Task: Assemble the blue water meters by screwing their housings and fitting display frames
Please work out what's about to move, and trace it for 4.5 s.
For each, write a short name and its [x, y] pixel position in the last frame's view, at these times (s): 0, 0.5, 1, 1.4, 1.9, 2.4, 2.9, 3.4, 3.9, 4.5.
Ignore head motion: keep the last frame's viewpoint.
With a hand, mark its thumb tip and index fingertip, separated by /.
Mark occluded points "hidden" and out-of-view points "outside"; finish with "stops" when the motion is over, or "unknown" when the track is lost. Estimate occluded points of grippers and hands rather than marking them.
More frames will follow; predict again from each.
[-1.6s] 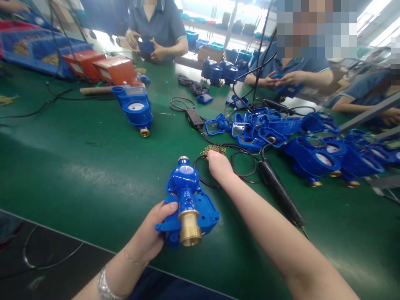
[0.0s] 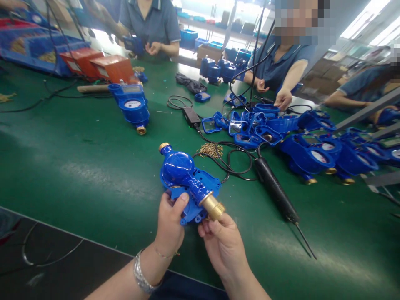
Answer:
blue water meter with brass fittings: [189, 187] [188, 187] [193, 197] [201, 203] [198, 203] [199, 201] [199, 201] [200, 204] stops
black electric screwdriver: [276, 190] [276, 190] [276, 190] [272, 201] [392, 197] [322, 119] [273, 121] [288, 131] [305, 141] [330, 181]
left hand: [187, 191]/[182, 189] [187, 190]/[182, 188] [188, 194]/[189, 197] [198, 199]/[203, 201] [193, 201]/[196, 203] [195, 202]/[199, 200] [194, 202]/[196, 199] [196, 202]/[198, 199] [199, 206]/[201, 202] [194, 205]/[201, 200]
right hand: [212, 222]/[211, 220] [201, 210]/[202, 207] [269, 178]/[272, 171] [260, 190]/[259, 187] unknown

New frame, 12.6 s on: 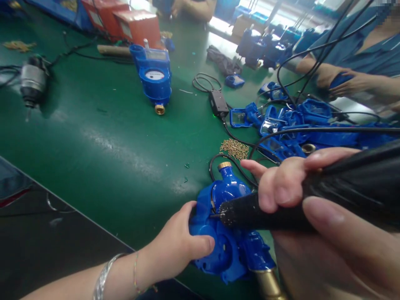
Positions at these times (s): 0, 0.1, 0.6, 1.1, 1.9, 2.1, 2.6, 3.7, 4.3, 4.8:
blue water meter with brass fittings: [228, 229] [228, 229] [227, 234] [232, 235] [229, 212] [247, 239] outside [249, 259] [253, 243] [248, 237]
black electric screwdriver: [322, 198] [313, 194] [339, 194] outside [312, 242] stops
left hand: [215, 238]/[200, 203] [214, 238]/[200, 203] [215, 238]/[202, 202] [213, 230]/[193, 197] outside/[262, 284] [267, 282]/[263, 278] [274, 271]/[258, 274] outside outside [256, 257]/[295, 277]
right hand: [307, 198]/[314, 165] [305, 200]/[307, 169] [284, 197]/[303, 157] [350, 196]/[351, 191] [222, 271]/[228, 228] [223, 274]/[231, 222] [284, 266]/[257, 219] [309, 251]/[272, 221] unknown

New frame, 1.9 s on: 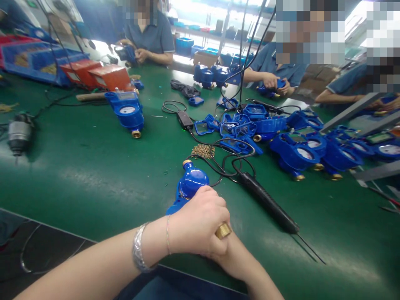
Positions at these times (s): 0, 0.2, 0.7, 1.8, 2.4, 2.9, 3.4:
blue water meter with brass fittings: [192, 190] [195, 196] [206, 217] [206, 214] [222, 214] [209, 204] [162, 169]
left hand: [229, 241]/[222, 232] [211, 218]/[208, 216] [201, 200]/[197, 208] [217, 249]/[223, 233] [249, 275]/[266, 264] [220, 219]/[227, 210] [159, 170]/[158, 152]
right hand: [200, 240]/[201, 208] [194, 234]/[200, 201] [223, 207]/[215, 192] [243, 197]/[228, 191] unknown

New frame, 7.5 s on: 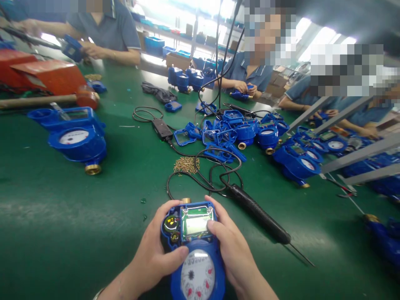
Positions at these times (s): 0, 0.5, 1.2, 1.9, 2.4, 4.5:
blue water meter with exposed display board: [194, 249] [194, 250] [194, 249] [194, 251] [195, 251] [194, 237]
right hand: [208, 222]/[205, 198] [208, 222]/[204, 197] [206, 214]/[201, 197] [206, 222]/[201, 199] [205, 221]/[201, 199] unknown

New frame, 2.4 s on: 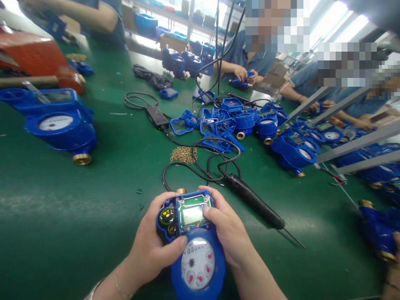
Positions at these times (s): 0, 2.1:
blue water meter with exposed display board: [193, 238] [191, 225]

